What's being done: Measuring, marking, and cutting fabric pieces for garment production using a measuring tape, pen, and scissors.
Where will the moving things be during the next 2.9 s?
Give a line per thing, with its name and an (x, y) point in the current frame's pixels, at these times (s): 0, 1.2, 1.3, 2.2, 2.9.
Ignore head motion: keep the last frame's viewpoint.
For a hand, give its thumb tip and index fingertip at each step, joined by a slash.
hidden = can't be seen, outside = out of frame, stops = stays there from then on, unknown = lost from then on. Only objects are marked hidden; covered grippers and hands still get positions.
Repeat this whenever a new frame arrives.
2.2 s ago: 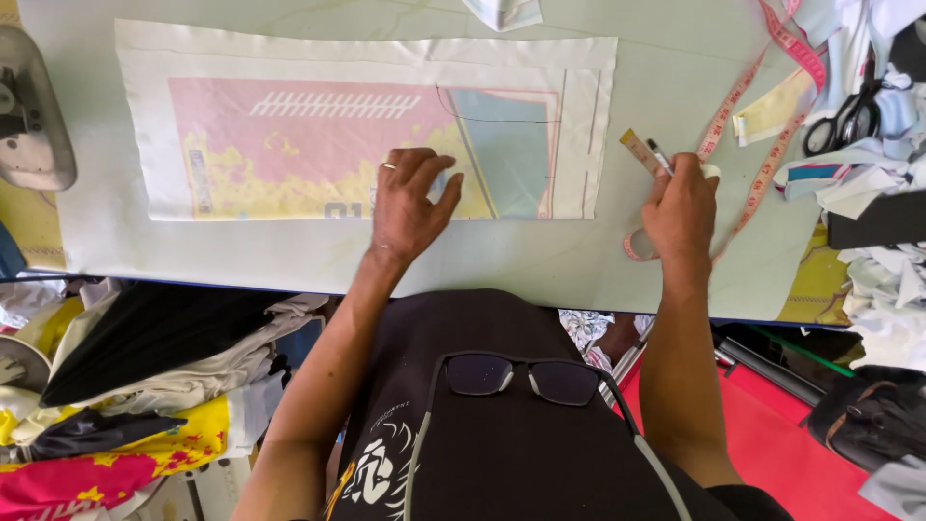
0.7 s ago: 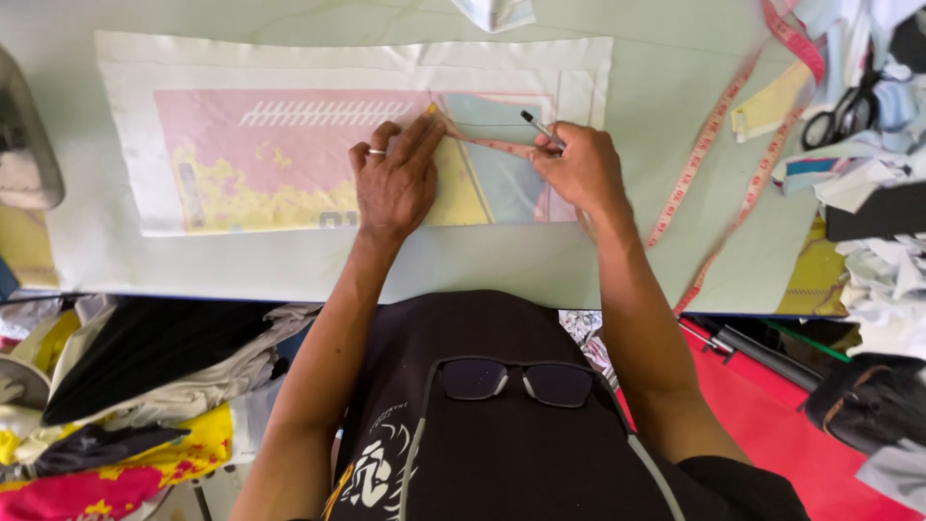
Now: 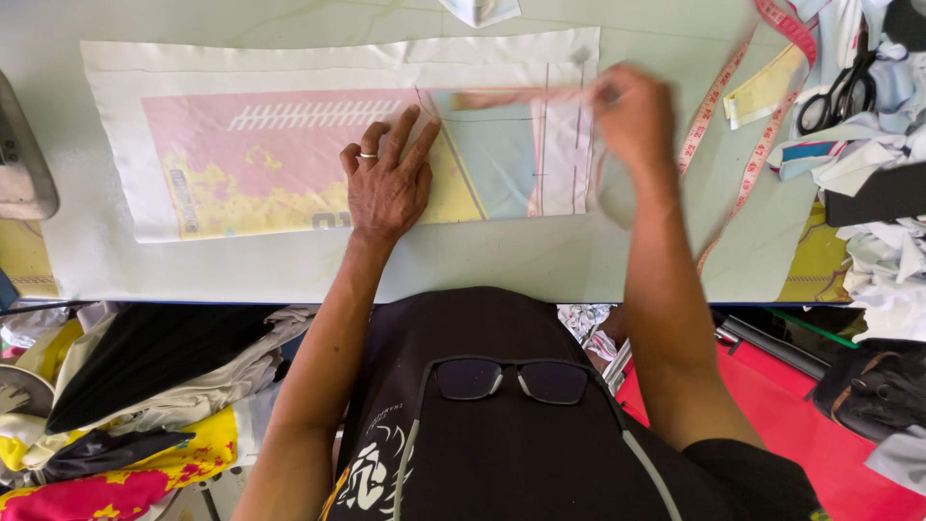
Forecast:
pink measuring tape: (716, 123) (704, 138) stops
pen: (608, 94) (662, 210) stops
large black scissors: (845, 90) (824, 106) (823, 81) (729, 142) (508, 324)
left hand: (412, 160)/(435, 122) (489, 165)/(496, 116) (484, 168)/(491, 113) (480, 170)/(484, 116) (367, 196)/(377, 149)
right hand: (605, 99)/(593, 95) (849, 120)/(835, 114) (822, 102)/(821, 97) (707, 153)/(741, 140) (462, 364)/(485, 368)

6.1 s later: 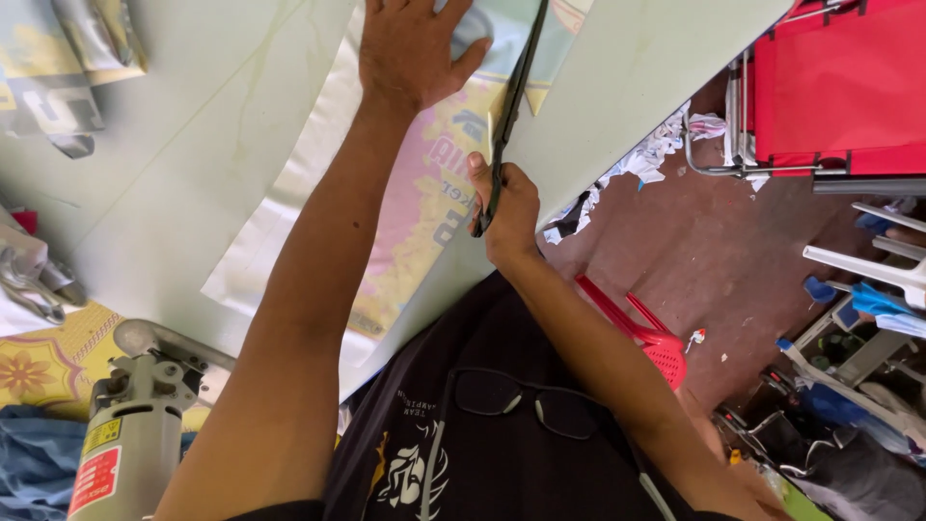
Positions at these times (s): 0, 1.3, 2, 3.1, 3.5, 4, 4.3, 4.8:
large black scissors: (506, 123) (682, 82) (625, 9) outside outside outside outside outside
left hand: (484, 39)/outside (396, 231)/(341, 247) (560, 37)/(528, 20) (621, 34)/(587, 21) (613, 29)/(578, 21) stops
right hand: (471, 150)/(491, 196) (733, 125)/(746, 106) (667, 51)/(686, 48) outside outside outside outside outside

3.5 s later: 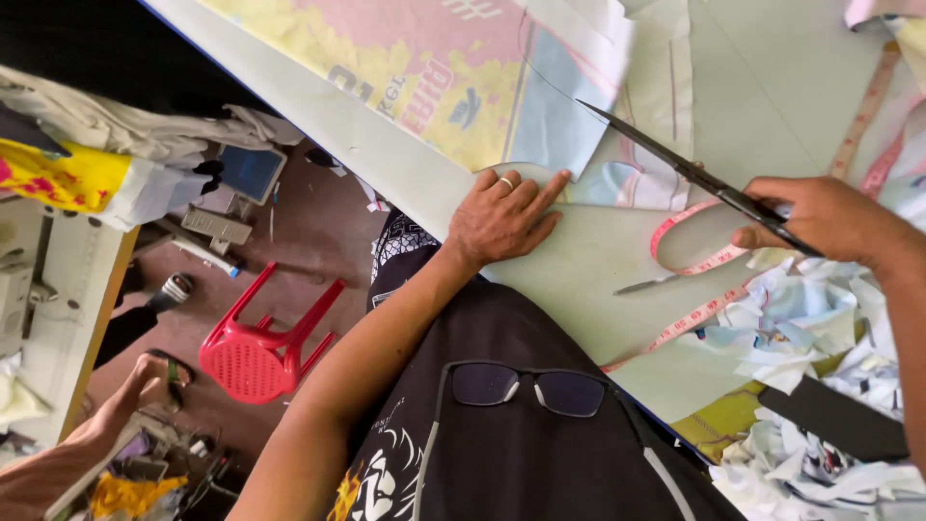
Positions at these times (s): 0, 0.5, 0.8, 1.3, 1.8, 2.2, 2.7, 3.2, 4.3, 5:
pale pink, yellow and blue folded jersey panel: (398, 55) (398, 55) (398, 55) (398, 55) (398, 55) (398, 55) (398, 55) (398, 55) outside (441, 53)
large black scissors: (702, 177) (695, 160) (695, 160) (674, 148) (621, 145) (599, 154) (534, 144) (499, 105) (555, 265) (560, 262)
left hand: (560, 211)/(565, 173) (559, 207)/(567, 171) (558, 208)/(568, 172) (559, 209)/(569, 171) (560, 216)/(566, 170) (477, 42)/outside (462, 47)/outside (458, 44)/outside (513, 88)/(529, 89) (484, 166)/(509, 78)
right hand: (728, 236)/(746, 228) (724, 220)/(775, 204) (720, 221)/(761, 205) (691, 206)/(744, 194) (636, 217)/(693, 208) (591, 222)/(647, 223) (505, 207)/(550, 231) (454, 160)/(494, 204) (505, 305)/(509, 320) (519, 313)/(538, 332)

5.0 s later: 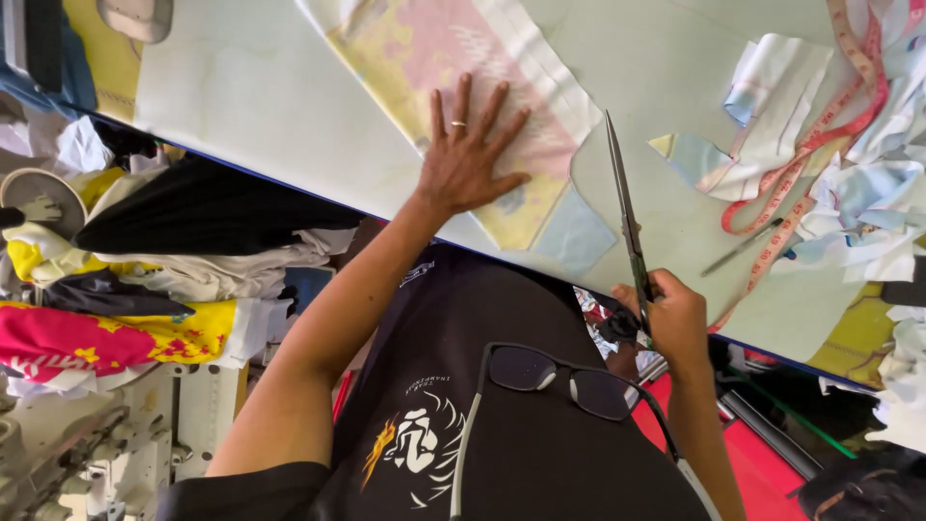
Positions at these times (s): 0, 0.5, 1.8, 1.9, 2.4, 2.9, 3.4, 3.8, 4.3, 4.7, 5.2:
pale pink, yellow and blue folded jersey panel: (463, 116) (461, 116) (461, 116) (461, 116) (461, 116) (461, 116) (461, 116) (461, 116) (461, 116) (511, 92) (581, 86)
large black scissors: (631, 232) (632, 241) (570, 124) (569, 123) (546, 83) (527, 49) (493, 1) outside (545, 42) (666, 67) (545, 267)
left hand: (534, 180)/(529, 106) (363, 39)/outside (362, 40)/outside (360, 39)/outside (363, 39)/(325, 4) (363, 43)/(325, 5) (363, 43)/(326, 6) (362, 45)/(325, 9) (347, 40)/(300, 0) (330, 35)/(284, 1) (399, 129)/(386, 59)
right hand: (615, 290)/(640, 301) (634, 287)/(652, 286) (573, 191)/(624, 183) (574, 190)/(623, 186) (552, 158)/(604, 155) (527, 120)/(588, 109) (493, 73)/(552, 68) (478, 50)/(540, 35) (538, 124)/(581, 114) (683, 125)/(709, 126) (548, 330)/(550, 320)

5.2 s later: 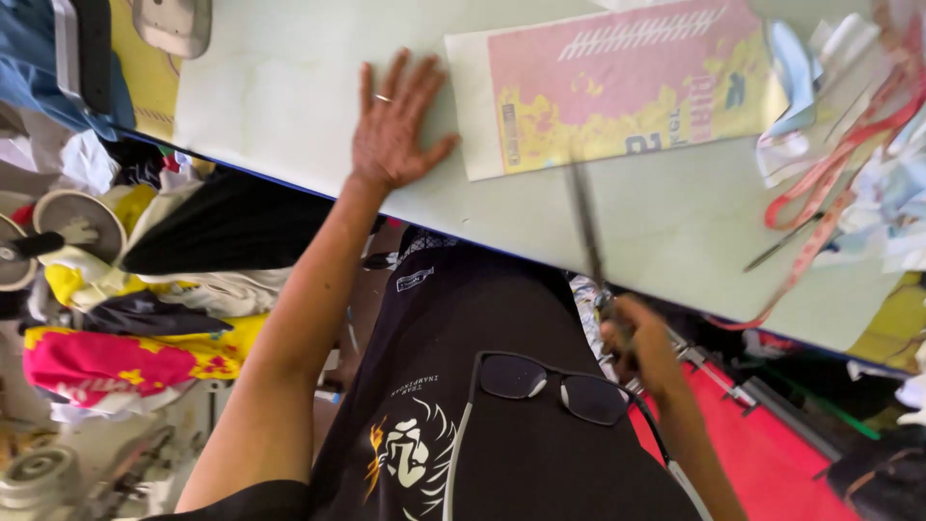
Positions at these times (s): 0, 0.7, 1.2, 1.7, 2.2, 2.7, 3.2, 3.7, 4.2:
pale pink, yellow and blue folded jersey panel: (629, 87) (629, 87) (629, 87) (629, 87) (629, 87) (636, 81) (502, 100) (488, 131) (400, 83)
large black scissors: (596, 268) (448, 212) (421, 145) (419, 93) (437, 68) (712, 156) (845, 227) (741, 226) (779, 238)
short white fabric strip: hidden (472, 100) (472, 100) (472, 100) (472, 100) (537, 148) (807, 253) stops
left hand: (459, 136)/(443, 66) (467, 160)/(462, 79) (467, 157)/(459, 74) (467, 153)/(461, 73) (468, 154)/(464, 74) (512, 158)/(520, 141) (443, 147)/(431, 138) (477, 164)/(467, 147) (529, 53)/(535, 6)
right hand: (603, 331)/(603, 320) (491, 286)/(510, 300) (484, 246)/(512, 267) (481, 214)/(503, 235) (474, 183)/(503, 206) (603, 233)/(627, 237) (694, 263)/(714, 279) (624, 266)/(649, 273) (683, 265)/(719, 243)

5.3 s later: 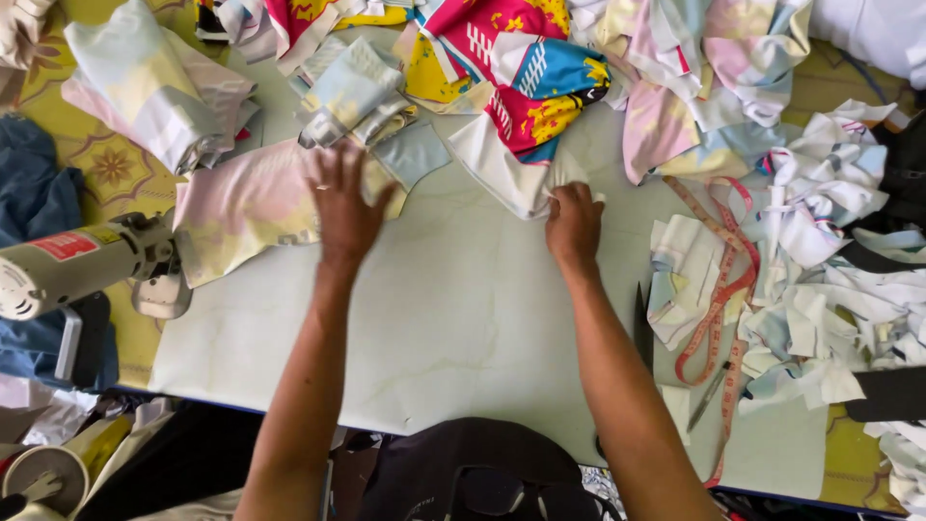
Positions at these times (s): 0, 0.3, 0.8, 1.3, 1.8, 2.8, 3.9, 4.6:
bright jersey panel with number 15: (532, 123) (542, 165) (630, 185) (566, 197) (452, 294) (450, 292) (446, 357) (412, 264)
left hand: (401, 190)/(369, 150) (527, 232)/(517, 188) (449, 106)/(485, 89) (217, 153)/(244, 123) (256, 387)/(271, 359) (265, 287)/(237, 278) (254, 372)/(250, 373) (151, 293)/(94, 292)
right hand: (552, 203)/(557, 192) (567, 218)/(574, 214) unknown

